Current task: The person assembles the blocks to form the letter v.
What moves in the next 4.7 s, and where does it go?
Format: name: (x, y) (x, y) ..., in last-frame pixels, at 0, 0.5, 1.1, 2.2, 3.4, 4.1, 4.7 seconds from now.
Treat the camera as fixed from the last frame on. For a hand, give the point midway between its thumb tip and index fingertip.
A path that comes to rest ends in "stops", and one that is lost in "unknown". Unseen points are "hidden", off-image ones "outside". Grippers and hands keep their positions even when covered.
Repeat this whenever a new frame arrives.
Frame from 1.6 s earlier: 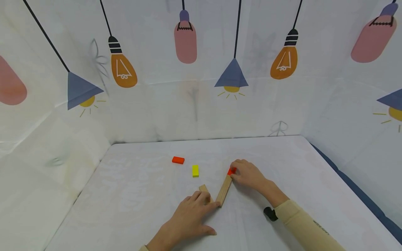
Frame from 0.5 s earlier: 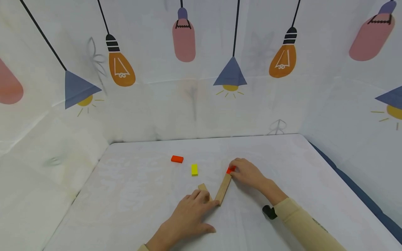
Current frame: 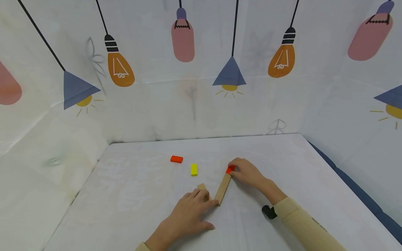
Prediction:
left hand: (218, 219) (215, 216) (202, 192) (195, 175) stops

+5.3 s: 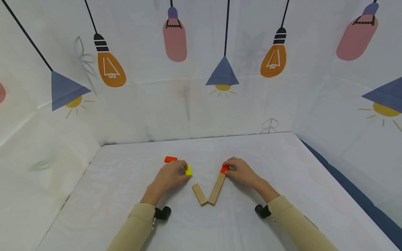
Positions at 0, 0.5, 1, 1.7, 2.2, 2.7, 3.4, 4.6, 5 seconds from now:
yellow block: (189, 171) (190, 170) (192, 171) (192, 174) (192, 176) stops
left hand: (187, 176) (188, 176) (190, 177) (191, 180) (191, 182) stops

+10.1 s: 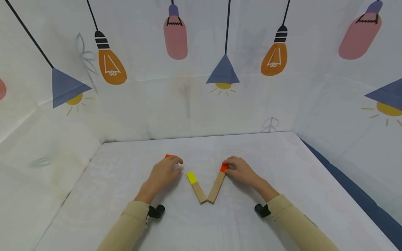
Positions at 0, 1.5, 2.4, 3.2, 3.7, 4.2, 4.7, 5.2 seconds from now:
red block: (170, 156) (172, 157) (172, 159) (174, 160) (176, 161) (178, 160) (182, 162) (183, 163)
left hand: (181, 169) (172, 158) (171, 161) (172, 163) (174, 163) (178, 163) (183, 164) (184, 166)

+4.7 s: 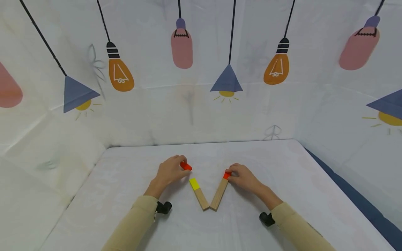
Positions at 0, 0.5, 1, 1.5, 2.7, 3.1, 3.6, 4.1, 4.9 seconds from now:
red block: (186, 167) (187, 168) (188, 170) (188, 170) (190, 173) stops
left hand: (187, 169) (188, 171) (188, 173) (189, 173) (188, 177) stops

